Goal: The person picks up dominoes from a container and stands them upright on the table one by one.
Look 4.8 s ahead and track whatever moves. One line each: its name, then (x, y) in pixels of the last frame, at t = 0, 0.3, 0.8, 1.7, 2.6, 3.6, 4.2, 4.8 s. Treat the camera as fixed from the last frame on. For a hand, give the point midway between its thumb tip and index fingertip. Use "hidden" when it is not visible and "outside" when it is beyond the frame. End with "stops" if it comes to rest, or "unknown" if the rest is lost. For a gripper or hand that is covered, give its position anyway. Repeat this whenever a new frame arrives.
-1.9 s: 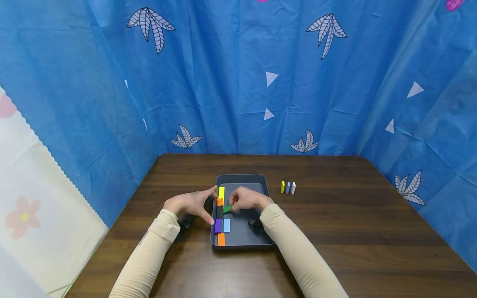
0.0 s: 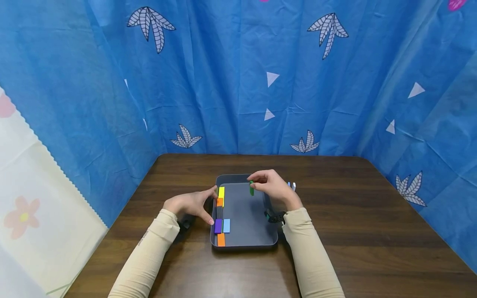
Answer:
green domino: (252, 190) (260, 183) (275, 179) (298, 177) (300, 185) stops
right hand: (249, 184) (257, 179) (274, 175) (301, 173) (302, 182) (300, 185) (302, 184) (304, 177)

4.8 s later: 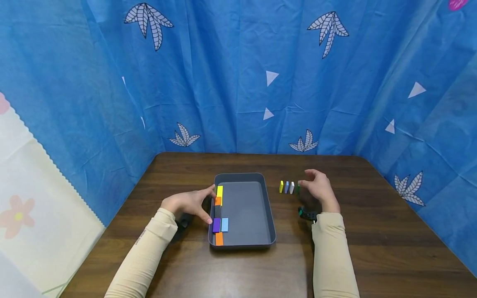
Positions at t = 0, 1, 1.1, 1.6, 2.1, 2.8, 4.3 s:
right hand: (303, 177) (235, 179) (229, 183) (220, 202) (217, 209) (217, 212) (221, 202)

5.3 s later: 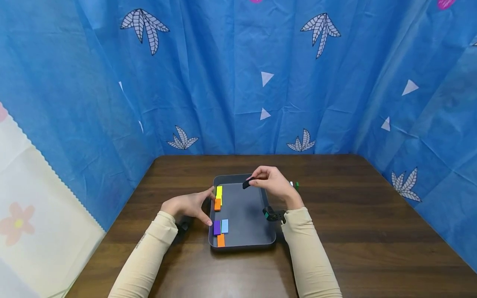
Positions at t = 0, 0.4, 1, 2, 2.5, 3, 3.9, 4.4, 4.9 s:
black domino: (247, 184) (253, 181) (271, 175) (297, 172) (302, 174) (305, 178) (304, 187) stops
right hand: (250, 183) (256, 178) (272, 167) (297, 164) (303, 168) (306, 172) (305, 180) stops

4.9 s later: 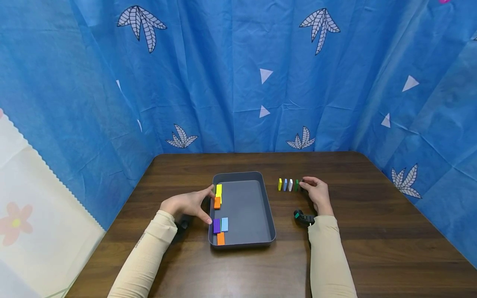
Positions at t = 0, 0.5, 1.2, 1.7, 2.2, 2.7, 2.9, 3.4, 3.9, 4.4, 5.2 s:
right hand: (303, 181) (303, 181) (306, 179) (309, 164) (277, 157) (242, 173) (233, 181) (223, 208) (222, 218) (223, 220) (223, 223)

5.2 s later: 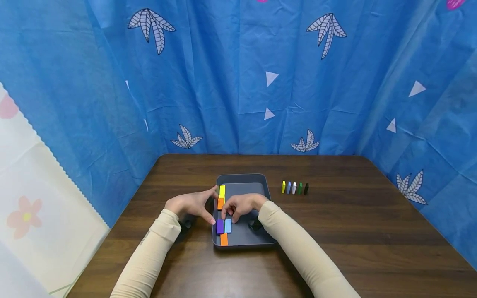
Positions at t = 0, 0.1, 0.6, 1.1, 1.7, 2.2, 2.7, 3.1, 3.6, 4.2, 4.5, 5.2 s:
light blue domino: (228, 226) (228, 226) (229, 226) (230, 226) (231, 227) (232, 226) (234, 214) (244, 200) (262, 189) (286, 177) (301, 173) (316, 177)
right hand: (227, 224) (227, 224) (228, 224) (230, 224) (232, 225) (231, 226) (236, 213) (246, 201) (264, 190) (288, 173) (303, 168) (319, 172)

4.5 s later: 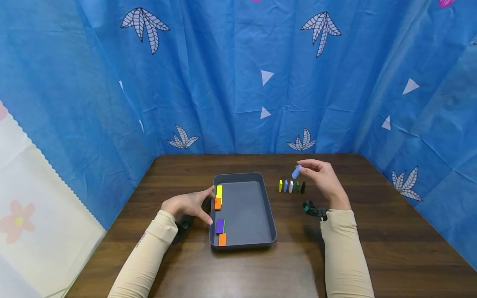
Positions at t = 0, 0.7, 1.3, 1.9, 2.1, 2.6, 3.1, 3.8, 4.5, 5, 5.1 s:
light blue domino: (297, 172) (312, 176) (309, 185) stops
right hand: (299, 167) (316, 170) (313, 180) (311, 183) (311, 183) (313, 179) (298, 158) (229, 178) (214, 203) (215, 207) (216, 207)

